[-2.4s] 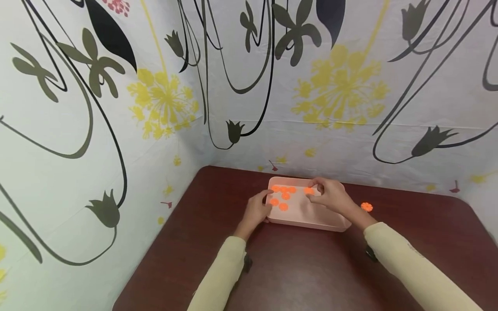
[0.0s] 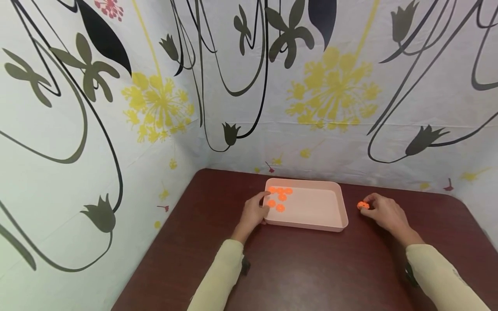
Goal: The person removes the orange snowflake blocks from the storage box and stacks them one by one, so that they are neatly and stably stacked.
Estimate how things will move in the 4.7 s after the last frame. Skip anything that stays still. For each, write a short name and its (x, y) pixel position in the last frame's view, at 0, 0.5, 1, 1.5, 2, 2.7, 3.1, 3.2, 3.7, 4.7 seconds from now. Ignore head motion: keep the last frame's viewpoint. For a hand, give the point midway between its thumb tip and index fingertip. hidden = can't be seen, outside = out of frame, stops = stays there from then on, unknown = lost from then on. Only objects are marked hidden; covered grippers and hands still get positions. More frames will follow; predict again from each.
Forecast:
right hand: (368, 207) (368, 207) (355, 198) (328, 194) (303, 199) (287, 204) (285, 208) stops

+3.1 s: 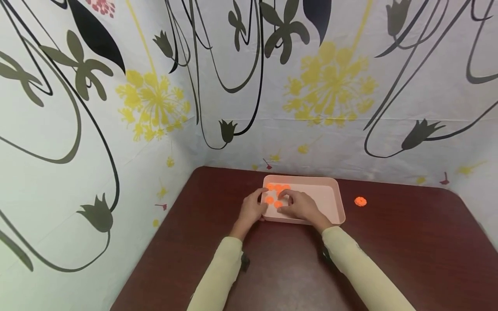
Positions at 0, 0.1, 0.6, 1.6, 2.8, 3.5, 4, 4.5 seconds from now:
orange snowflake block: (278, 204) (278, 204) (278, 203) (280, 204) (295, 194) (332, 191) (350, 194) (360, 196)
right hand: (283, 205) (283, 206) (283, 205) (284, 206) (300, 196) (338, 195) (357, 195) (366, 199)

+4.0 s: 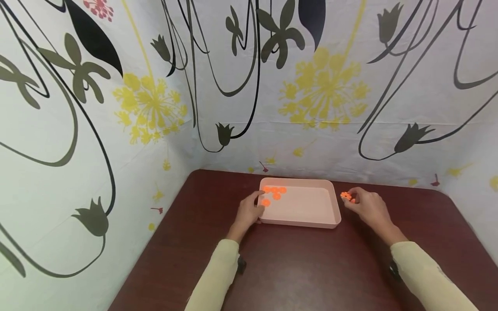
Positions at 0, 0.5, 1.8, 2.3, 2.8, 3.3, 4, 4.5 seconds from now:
orange snowflake block: (345, 195) (355, 198) (356, 201) stops
right hand: (352, 197) (360, 201) (361, 198) (341, 188) (309, 186) (293, 188) (288, 190) (287, 191)

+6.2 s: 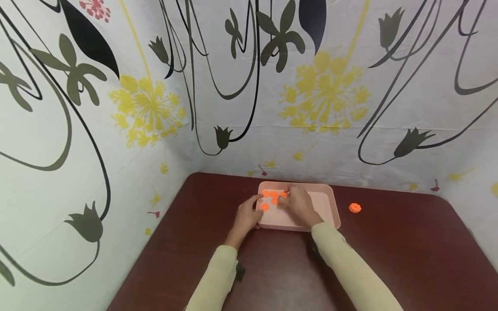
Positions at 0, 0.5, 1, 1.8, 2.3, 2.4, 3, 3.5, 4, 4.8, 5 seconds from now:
orange snowflake block: (283, 195) (287, 194) (297, 220) (296, 220) (294, 218) (295, 218) (305, 207) (331, 200) (350, 200) (357, 205) (356, 206)
right hand: (287, 198) (290, 196) (302, 204) (301, 222) (299, 222) (299, 221) (311, 209) (337, 203) (358, 204) (364, 208) (363, 209)

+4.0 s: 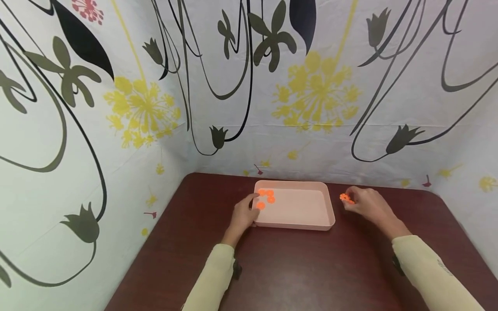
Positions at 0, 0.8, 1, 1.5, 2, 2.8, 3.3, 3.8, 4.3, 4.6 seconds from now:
right hand: (351, 200) (358, 205) (357, 206) (356, 204) (337, 192) (291, 192) (279, 195) (276, 198) stops

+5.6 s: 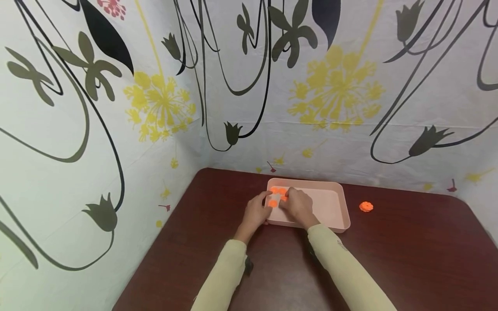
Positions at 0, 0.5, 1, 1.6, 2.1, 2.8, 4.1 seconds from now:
orange snowflake block: (284, 198) (286, 198) (284, 197) (287, 196) (305, 194) (333, 193) (368, 202)
right hand: (288, 202) (292, 201) (290, 202) (293, 199) (309, 197) (339, 196) (374, 207)

